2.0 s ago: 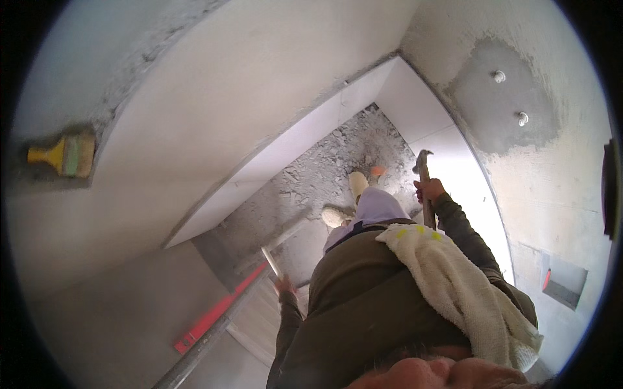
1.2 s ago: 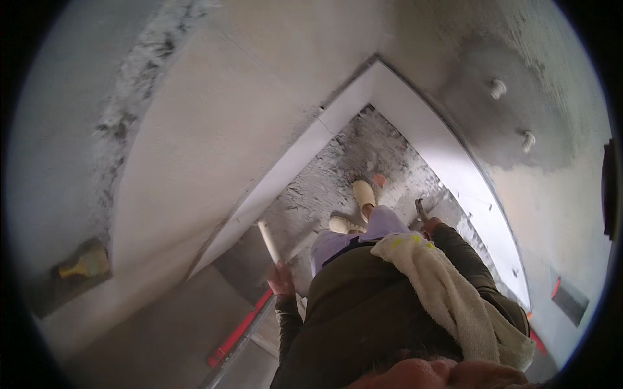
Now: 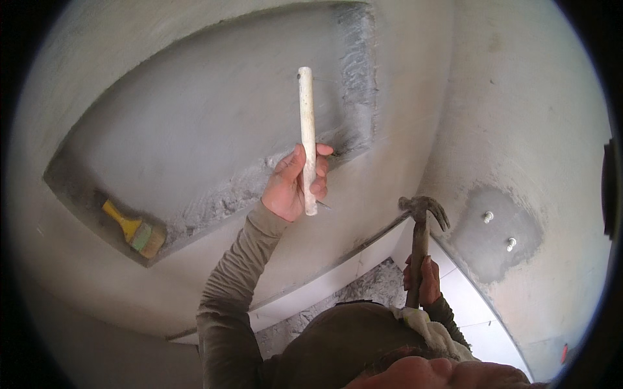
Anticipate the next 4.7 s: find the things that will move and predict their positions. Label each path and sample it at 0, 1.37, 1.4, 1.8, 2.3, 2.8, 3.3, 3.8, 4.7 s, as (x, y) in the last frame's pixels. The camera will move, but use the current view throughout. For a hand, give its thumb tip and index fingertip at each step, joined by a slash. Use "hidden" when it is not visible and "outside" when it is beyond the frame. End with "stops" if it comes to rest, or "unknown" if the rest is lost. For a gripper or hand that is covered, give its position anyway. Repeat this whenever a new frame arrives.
claw hammer with wooden handle: (421, 238) (428, 170) (427, 168) (444, 140) (420, 123) (387, 119) (425, 102) (450, 109) (439, 128)
short white pipe with nails: (308, 139) (371, 103) (371, 102) (368, 98) (366, 99) (359, 106) (360, 99) (361, 97) (373, 116)
left hand: (295, 146)/(327, 150) (367, 125)/(371, 131) (366, 125)/(371, 131) (364, 119)/(364, 128) (365, 119)/(364, 130) (358, 116)/(361, 127) (359, 117)/(361, 128) (359, 117)/(362, 129) (373, 129)/(379, 145)
right hand: (431, 255)/(409, 263) (415, 214)/(404, 196) (414, 210)/(404, 193) (424, 190)/(415, 166) (417, 150)/(405, 158) (390, 147)/(390, 155) (407, 138)/(399, 144) (436, 136)/(413, 144) (442, 145)/(420, 158)

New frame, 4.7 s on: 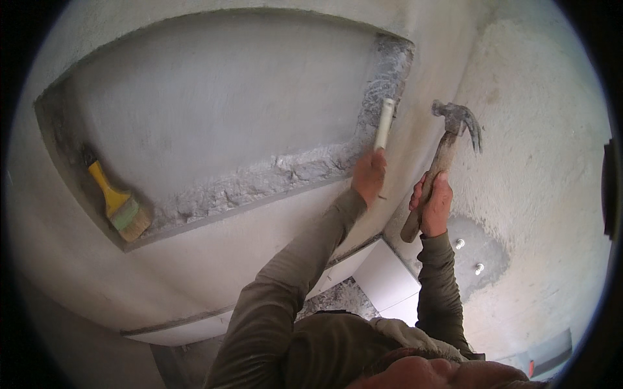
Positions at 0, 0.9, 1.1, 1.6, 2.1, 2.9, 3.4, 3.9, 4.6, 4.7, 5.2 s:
claw hammer with wooden handle: (443, 159) (452, 158) (471, 163) (470, 143) (471, 151) (464, 140) (421, 126) (453, 135) (480, 132) (494, 146) (503, 140)
short white pipe with nails: (382, 139) (379, 114) (379, 114) (380, 114) (379, 112) (375, 114) (372, 110) (375, 112) (378, 99) stops
left hand: (381, 150)/(381, 165) (376, 128)/(370, 141) (375, 128)/(368, 139) (374, 129)/(369, 138) (375, 127)/(370, 138) (372, 128)/(368, 139) (371, 125)/(368, 137) (373, 125)/(365, 138) (375, 112)/(367, 128) stops
right hand: (445, 173)/(422, 181) (451, 183)/(426, 185) (460, 191)/(434, 178) (454, 160)/(432, 158) (433, 157)/(420, 153) (437, 152)/(417, 151) (404, 145)/(404, 146) (452, 156)/(427, 162) (473, 160)/(444, 151) (479, 162)/(448, 149) (477, 140)/(448, 137)

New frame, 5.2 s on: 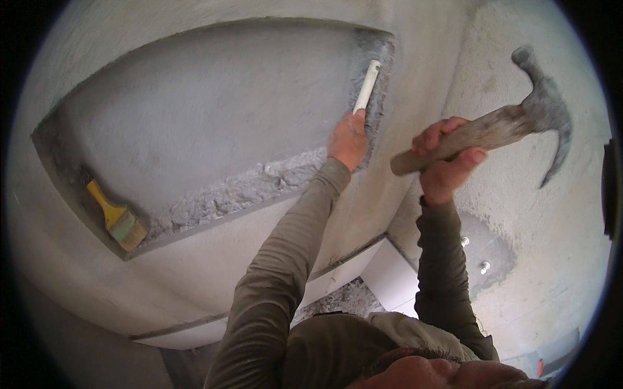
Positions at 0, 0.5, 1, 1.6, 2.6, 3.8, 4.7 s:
claw hammer with wooden handle: (494, 129) (428, 112) (468, 122) (495, 146) (423, 110) (406, 112) (454, 117)
short white pipe with nails: (363, 96) (359, 95) (366, 102) (359, 91) (355, 91) (353, 82) (361, 78)
left hand: (361, 110)/(357, 126) (357, 110)/(355, 129) (363, 118)/(356, 129) (355, 105)/(349, 120) (353, 104)/(350, 122) (349, 95)/(345, 114) (354, 89)/(347, 107)
right hand: (466, 132)/(433, 131) (416, 125)/(399, 134) (462, 149)/(428, 143) (480, 168)/(441, 147) (409, 124)/(389, 134) (407, 128)/(394, 144) (450, 143)/(418, 141)

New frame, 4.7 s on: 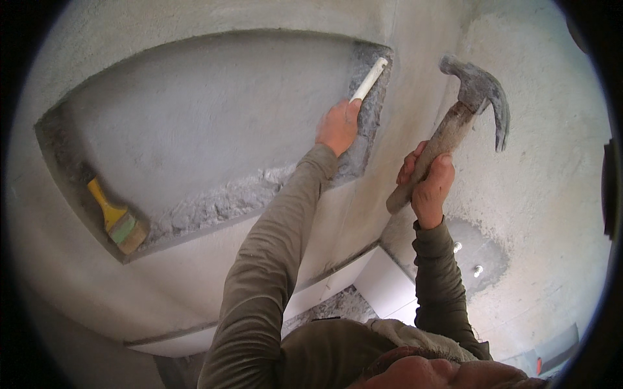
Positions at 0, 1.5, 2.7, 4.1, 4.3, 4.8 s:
claw hammer with wooden handle: (452, 128) (461, 134) (461, 157) (480, 142) (396, 120) (414, 122)
short white pipe with nails: (363, 89) (360, 88) (336, 113) (372, 94) (366, 93) (366, 94)
left hand: (356, 100)/(348, 117) (354, 100)/(350, 116) (328, 109)/(345, 126) (366, 108)/(362, 126) (361, 109)/(358, 127) (357, 106)/(354, 123)
right hand: (447, 153)/(417, 151) (448, 146)/(414, 142) (463, 183)/(431, 191) (466, 162)/(430, 152) (398, 133)/(389, 150) (416, 134)/(400, 152)

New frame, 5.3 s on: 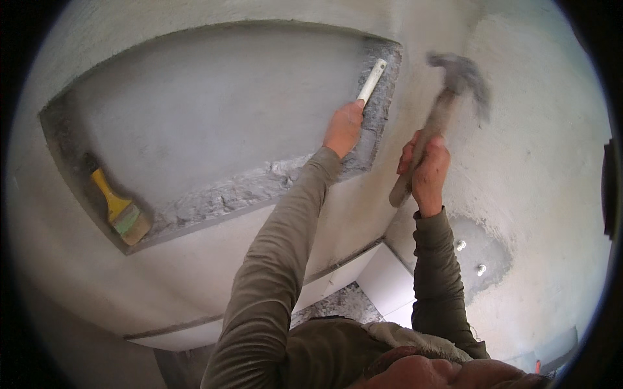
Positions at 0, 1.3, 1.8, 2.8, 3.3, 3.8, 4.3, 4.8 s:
claw hammer with wooden handle: (438, 117) (485, 128) (475, 106) (460, 153) (457, 150) (478, 159) (447, 135) (466, 152)
short white pipe with nails: (367, 90) (381, 84) (382, 85) (379, 103) (378, 95) (378, 95) (367, 95) (379, 95)
left hand: (359, 103)/(358, 121) (373, 96)/(369, 116) (375, 96)/(372, 115) (376, 117)/(366, 128) (374, 108)/(366, 121) (373, 109)/(366, 120) (363, 110)/(358, 123) (374, 108)/(365, 123)
right hand: (436, 134)/(412, 146) (481, 155)/(444, 150) (460, 119)/(432, 123) (461, 179)/(419, 187) (454, 174)/(418, 180) (471, 188)/(433, 170) (440, 153)/(415, 160) (464, 178)/(426, 172)

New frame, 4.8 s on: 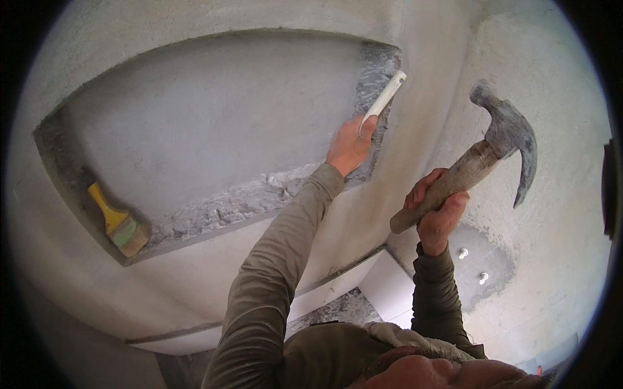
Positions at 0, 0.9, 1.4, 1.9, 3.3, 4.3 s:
claw hammer with wooden handle: (470, 167) (461, 145) (470, 153) (446, 142) (484, 153) (472, 138)
right hand: (467, 196)/(428, 186) (452, 163)/(422, 166) (447, 155)/(422, 160) (432, 152)/(414, 154) (480, 173)/(437, 165) (471, 167)/(432, 156)

